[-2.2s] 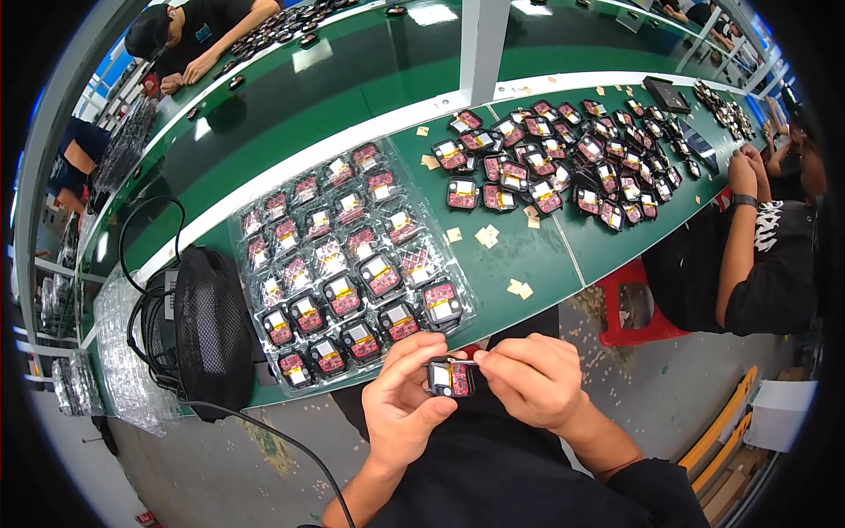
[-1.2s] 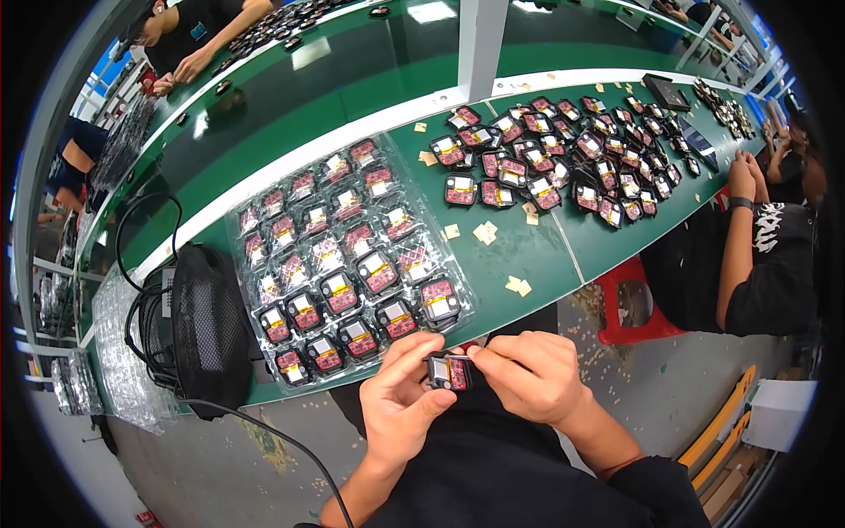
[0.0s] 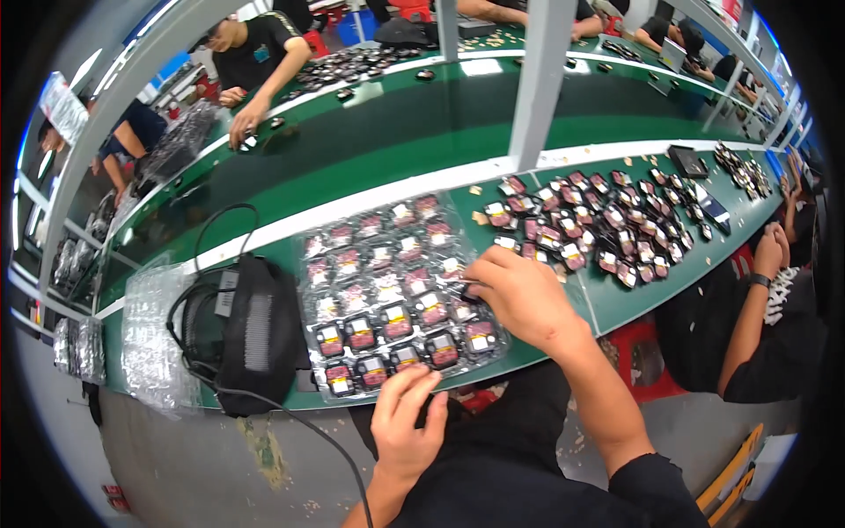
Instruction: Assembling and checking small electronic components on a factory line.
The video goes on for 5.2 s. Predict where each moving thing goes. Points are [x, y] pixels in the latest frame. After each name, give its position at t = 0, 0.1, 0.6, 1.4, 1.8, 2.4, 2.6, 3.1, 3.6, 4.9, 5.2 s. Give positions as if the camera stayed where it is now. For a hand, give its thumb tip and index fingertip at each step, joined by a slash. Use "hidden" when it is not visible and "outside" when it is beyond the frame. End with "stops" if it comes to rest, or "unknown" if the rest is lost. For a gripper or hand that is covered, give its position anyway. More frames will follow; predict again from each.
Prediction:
metal tweezers: hidden hidden hidden hidden [491, 442] [484, 436] [494, 438] [484, 415] [473, 391] [465, 395] [465, 396]
black module with pink circuit board: hidden hidden hidden [568, 280] [463, 406] [465, 404] [467, 405] [466, 394] [445, 400] [451, 405] [451, 405]
left hand: [445, 393]/[440, 375] [451, 393]/[449, 379] [445, 397]/[451, 377] [456, 405]/[465, 390] [439, 409]/[466, 374] [458, 410]/[456, 381] [464, 414]/[453, 377] [461, 415]/[453, 383] [443, 421]/[431, 371] [462, 424]/[441, 375] [462, 423]/[441, 375]
right hand: [483, 290]/[477, 276] [485, 294]/[472, 286] [541, 269]/[551, 240] [570, 307]/[567, 291] [484, 412]/[471, 407] [476, 421]/[467, 402] [475, 421]/[474, 396] [473, 415]/[468, 390] [480, 408]/[475, 363] [478, 402]/[476, 389] [478, 403]/[478, 389]

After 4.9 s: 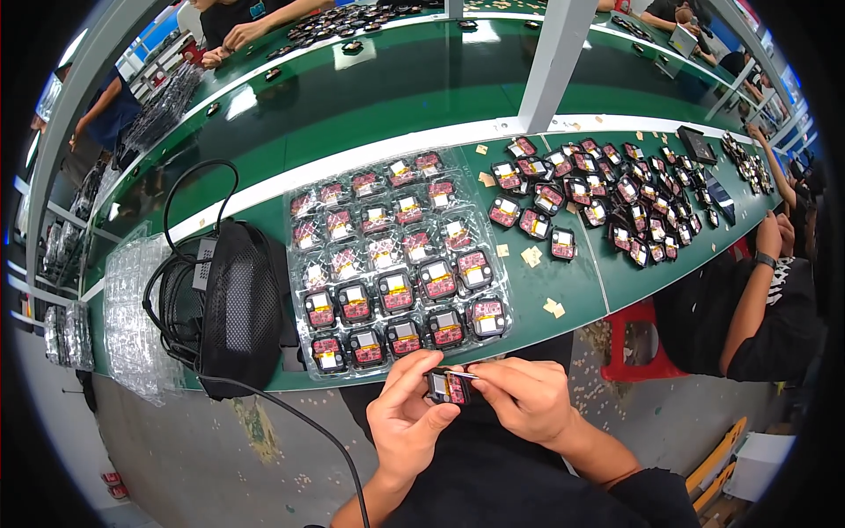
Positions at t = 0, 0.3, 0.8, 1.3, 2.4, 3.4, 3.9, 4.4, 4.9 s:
metal tweezers: [462, 375] [462, 375] [466, 374] [556, 261] hidden [465, 380] stops
black module with pink circuit board: [448, 387] [448, 386] [455, 387] [361, 338] [310, 268] stops
black module with pink circuit board: [562, 244] [562, 244] [562, 244] [562, 244] [532, 315] [465, 388] [455, 388] stops
left hand: [461, 408]/[436, 353] [461, 408]/[435, 352] [468, 407]/[442, 353] [375, 355]/[346, 305] [418, 339]/[408, 304] [459, 419]/[438, 358] [453, 417]/[433, 358] stops
right hand: [476, 382]/[474, 368] [476, 383]/[477, 369] [482, 384]/[482, 369] [547, 280]/[568, 250] [529, 337]/[551, 316] [479, 387]/[484, 369] [487, 382]/[489, 369] [481, 388]/[484, 377] [480, 384]/[481, 375]

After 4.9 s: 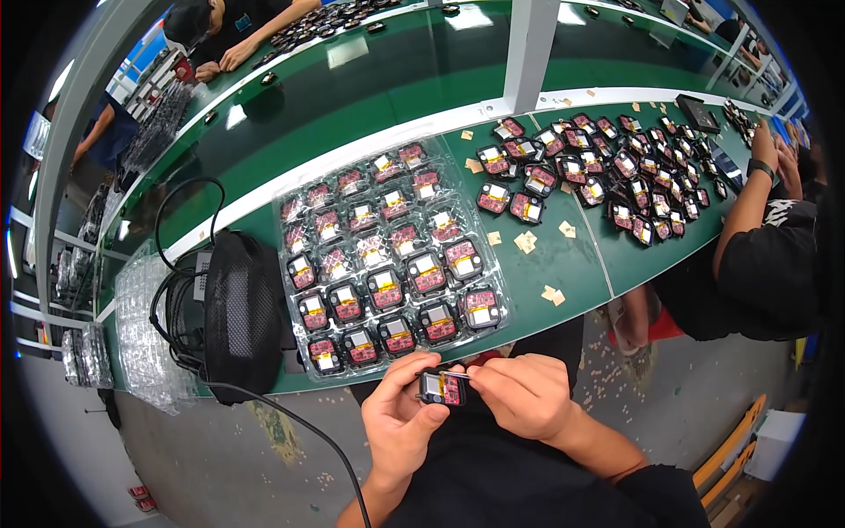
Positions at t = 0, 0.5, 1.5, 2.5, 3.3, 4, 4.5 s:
metal tweezers: [457, 375] [457, 371] [531, 269] [517, 405] [476, 358] [470, 356] [490, 363]
black module with pink circuit board: [442, 388] [446, 383] [325, 256] [335, 257] stops
black module with pink circuit board: [526, 207] [526, 207] [534, 254] [460, 374] [460, 369] [457, 371] [375, 304]
left hand: [447, 411]/[432, 356] [456, 402]/[434, 353] [321, 253]/[313, 242] [444, 391]/[458, 333] [457, 402]/[440, 340] [453, 394]/[431, 340] [366, 311]/[364, 277]
right hand: [476, 379]/[475, 370] [482, 378]/[476, 368] [529, 273]/[549, 255] [490, 394]/[505, 333] [497, 368]/[496, 350] [492, 361]/[486, 348] [500, 248]/[504, 218]

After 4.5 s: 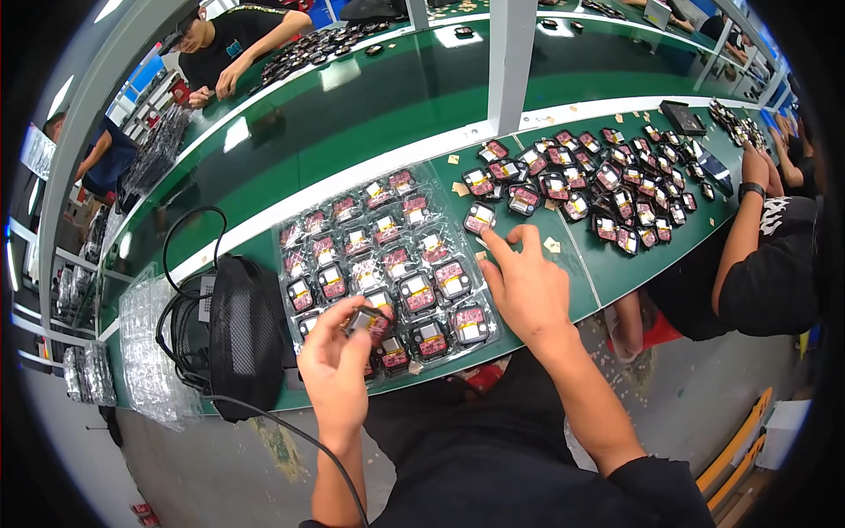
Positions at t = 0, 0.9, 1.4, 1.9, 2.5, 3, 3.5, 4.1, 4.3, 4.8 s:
metal tweezers: [480, 375] [518, 384] [463, 358] [463, 362] [459, 362] [526, 267] [527, 274] [519, 400] [508, 422] [510, 359]
black module with pink circuit board: [368, 323] [365, 267] stops
black module with pink circuit board: [479, 219] [464, 362] [442, 369] [443, 374] [443, 372] [371, 283] [395, 254] stops
black module with pink circuit board: [523, 199] [523, 199] [523, 199] [523, 199] [523, 199] [523, 199] [532, 259] [483, 368] [473, 390] [477, 381]
left hand: [361, 330]/[358, 299] [475, 389]/[461, 326] [443, 393]/[428, 343] [446, 396]/[432, 348] [452, 395]/[432, 346] [374, 286]/[367, 255] [388, 256]/[378, 236] [483, 399]/[476, 328] [436, 381]/[482, 356] [466, 393]/[464, 366]
right hand: [488, 266]/[490, 237] [475, 393]/[492, 349] [482, 366]/[476, 346] [482, 368]/[482, 357] [480, 371]/[477, 360] [520, 266]/[536, 224] [517, 284]/[536, 266] [482, 395]/[510, 357] [479, 414]/[496, 382] [487, 375]/[488, 362]

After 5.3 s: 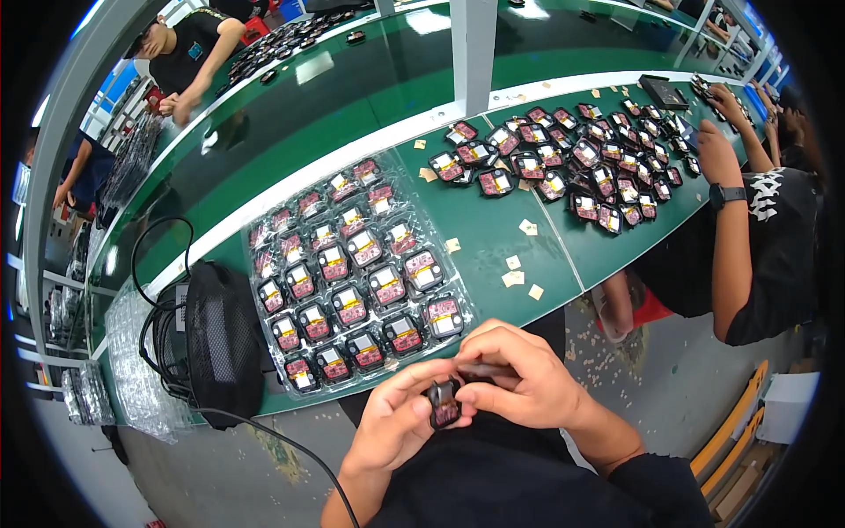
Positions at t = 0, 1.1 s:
metal tweezers: [481, 376] [453, 376]
left hand: [418, 398]/[449, 368] [427, 413]/[405, 364]
right hand: [462, 391]/[459, 357] [475, 381]/[476, 370]

